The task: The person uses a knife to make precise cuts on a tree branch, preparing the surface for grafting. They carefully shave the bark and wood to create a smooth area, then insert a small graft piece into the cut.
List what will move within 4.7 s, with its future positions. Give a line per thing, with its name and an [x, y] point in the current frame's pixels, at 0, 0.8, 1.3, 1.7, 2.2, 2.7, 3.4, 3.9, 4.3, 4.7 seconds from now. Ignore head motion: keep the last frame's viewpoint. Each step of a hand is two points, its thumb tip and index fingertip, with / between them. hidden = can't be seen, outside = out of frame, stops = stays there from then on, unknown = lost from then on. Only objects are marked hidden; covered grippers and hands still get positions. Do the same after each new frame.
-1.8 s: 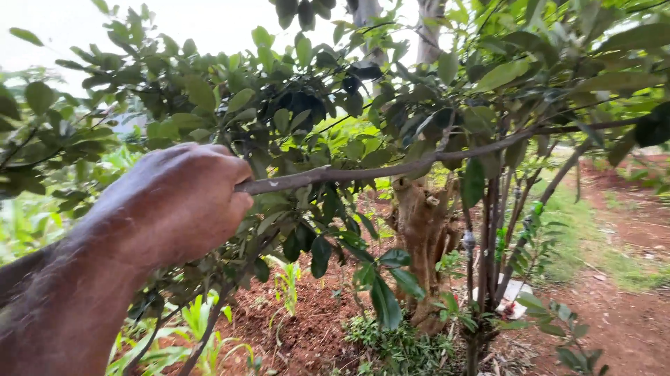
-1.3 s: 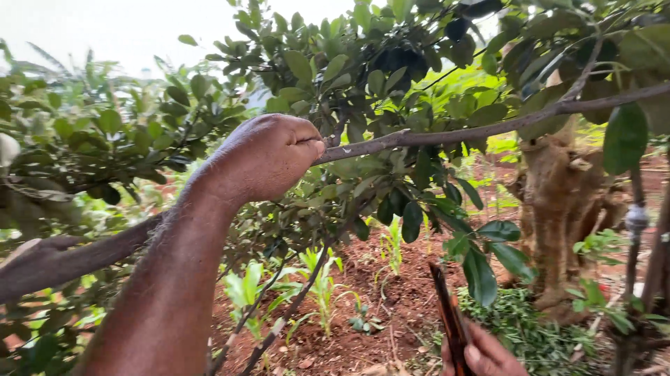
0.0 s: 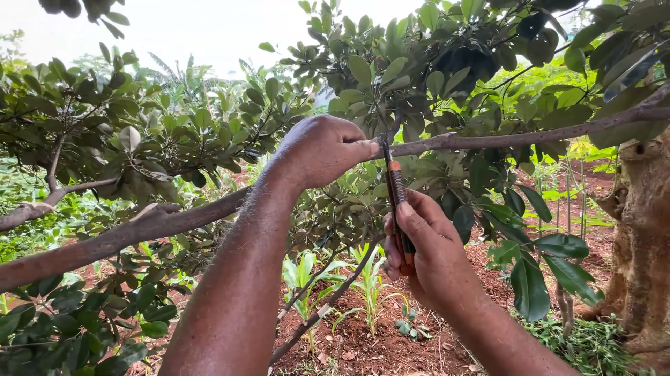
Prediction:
orange and black utility knife: [399, 209] [396, 208] [394, 210] [391, 196] [380, 188] [375, 172] [422, 238] [429, 201] stops
left hand: [378, 146]/[361, 162] [381, 141]/[364, 164] [377, 143]/[362, 167] [372, 143]/[360, 167] [363, 145]/[361, 168] [359, 145]/[357, 165] [368, 146]/[356, 165] [358, 148]/[368, 159] stops
right hand: [400, 210]/[389, 203] [393, 204]/[386, 196] [395, 210]/[379, 201] [388, 211]/[372, 203] [362, 190]/[364, 188] [359, 170]/[357, 174] [423, 244]/[402, 247] [436, 184]/[417, 192] [435, 186]/[415, 195] [431, 190]/[416, 195]

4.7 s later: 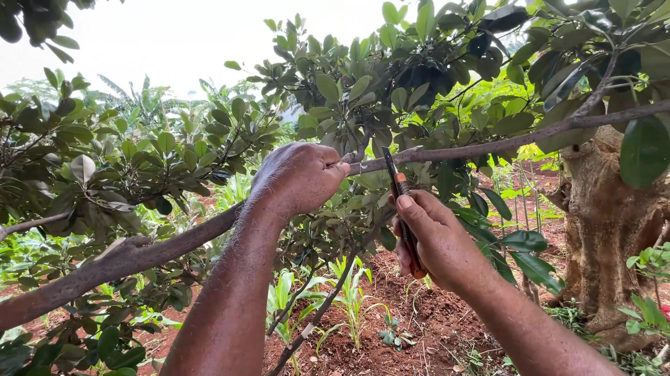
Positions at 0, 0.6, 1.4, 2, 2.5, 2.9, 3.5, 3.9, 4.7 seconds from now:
orange and black utility knife: [404, 214] [399, 215] [397, 205] [384, 195] [372, 180] [379, 234] [399, 209] [390, 209] [384, 208]
left hand: [336, 165]/[344, 174] [338, 166]/[341, 179] [340, 169]/[343, 183] [331, 169]/[336, 185] [328, 167]/[334, 182] [341, 159]/[342, 179] [345, 165]/[339, 175] stops
right hand: [407, 200]/[393, 205] [400, 202]/[388, 207] [394, 211]/[382, 212] [371, 200]/[368, 199] [358, 177]/[361, 179] [371, 242]/[369, 242] [404, 190]/[396, 216] [392, 190]/[387, 213] [383, 189]/[382, 211]

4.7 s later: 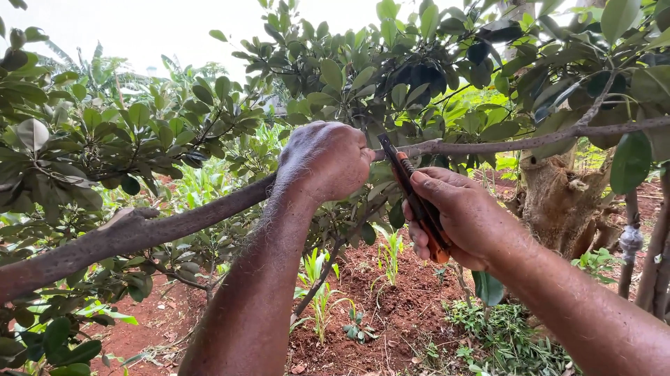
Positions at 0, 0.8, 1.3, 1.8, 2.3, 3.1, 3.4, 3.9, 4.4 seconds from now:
orange and black utility knife: [415, 198] [394, 208] [438, 267] [456, 193] [449, 189] [445, 197] [426, 209] [402, 189] [380, 173]
left hand: [372, 152]/[359, 159] [365, 155]/[368, 161] [375, 156]/[362, 162] [373, 154]/[359, 165] [375, 153]/[358, 165] [375, 155]/[359, 166] [368, 157]/[363, 164] [359, 160]/[362, 174] [358, 153]/[357, 170]
right hand: [414, 179]/[412, 201] [395, 216]/[392, 200] [439, 258]/[420, 267] [456, 165]/[428, 158] [444, 162]/[425, 177] [439, 171]/[428, 187] [432, 197]/[432, 172] [396, 202]/[398, 183] [370, 174]/[371, 167]

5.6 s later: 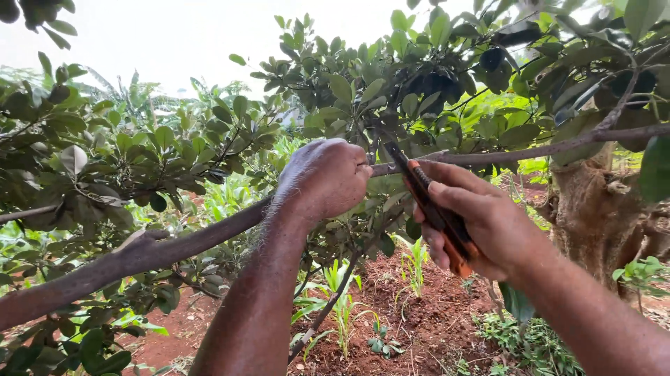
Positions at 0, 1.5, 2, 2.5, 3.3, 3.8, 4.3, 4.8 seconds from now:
orange and black utility knife: [431, 210] [421, 213] [399, 212] [385, 200] [372, 209] [411, 247] [419, 163] [417, 150]
left hand: [367, 171]/[359, 184] [369, 168]/[363, 175] [362, 170]/[366, 181] [370, 169]/[371, 183] [365, 167]/[362, 185] [371, 176]/[370, 184] [382, 182]/[378, 180] [382, 180]/[378, 179]
right hand: [435, 193]/[414, 165] [416, 188]/[397, 169] [403, 225]/[404, 192] [380, 210]/[373, 195] [365, 220]/[364, 213] [397, 255]/[399, 244] [400, 176]/[401, 165] [398, 140]/[403, 143]

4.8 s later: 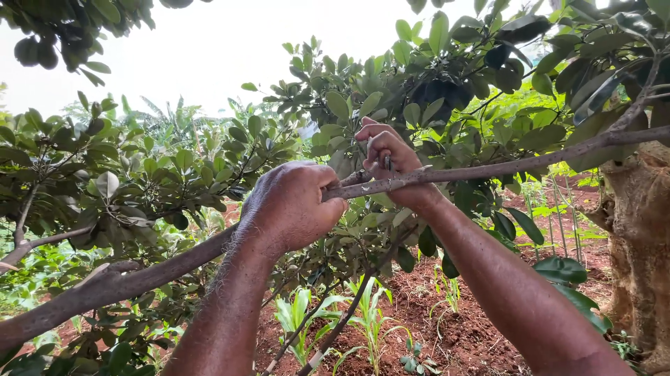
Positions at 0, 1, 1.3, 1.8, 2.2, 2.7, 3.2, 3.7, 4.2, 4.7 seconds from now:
orange and black utility knife: [387, 163] [381, 166] [381, 166] [383, 167] [383, 169] [381, 172] [381, 177] [383, 195] [384, 220] [389, 240]
left hand: [335, 200]/[336, 199] [326, 199]/[327, 198] [327, 199]/[329, 197] [328, 200]/[330, 198] [327, 200]/[328, 198] [329, 201]/[330, 198] [328, 200]/[332, 196] [324, 199]/[331, 197] stops
right hand: [366, 153]/[371, 157] [353, 161]/[363, 161] [352, 163]/[363, 163] [354, 165]/[365, 164] [355, 169]/[367, 170] [352, 177]/[365, 176] [357, 198]/[367, 187] [358, 208]/[365, 201] [363, 222]/[370, 219] [371, 242]/[377, 229]

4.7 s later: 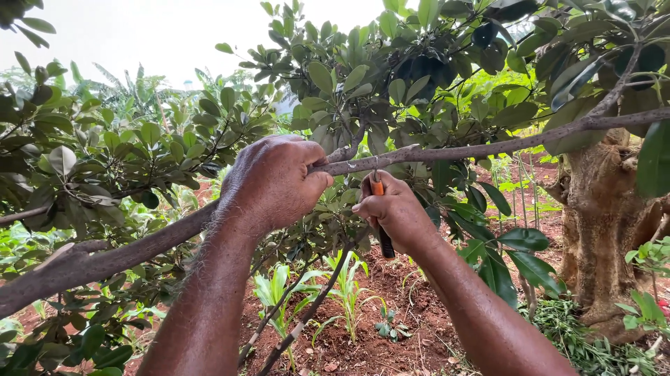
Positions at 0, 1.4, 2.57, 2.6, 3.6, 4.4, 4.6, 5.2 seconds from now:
orange and black utility knife: [381, 209] [395, 223] [417, 183] [418, 180] [605, 209] [374, 183] [356, 139] [334, 135]
left hand: [320, 173]/[323, 174] [298, 166]/[307, 162] [296, 173]/[300, 171] [296, 173]/[299, 171] [296, 170]/[307, 170] [305, 168]/[312, 174] [307, 169]/[310, 176] [303, 171]/[304, 176]
right hand: [364, 211]/[370, 199] [365, 212]/[372, 197] [376, 193]/[392, 200] [375, 192]/[392, 198] [530, 199]/[524, 205] [354, 181]/[365, 177] [341, 155]/[349, 144] [310, 128]/[321, 124]

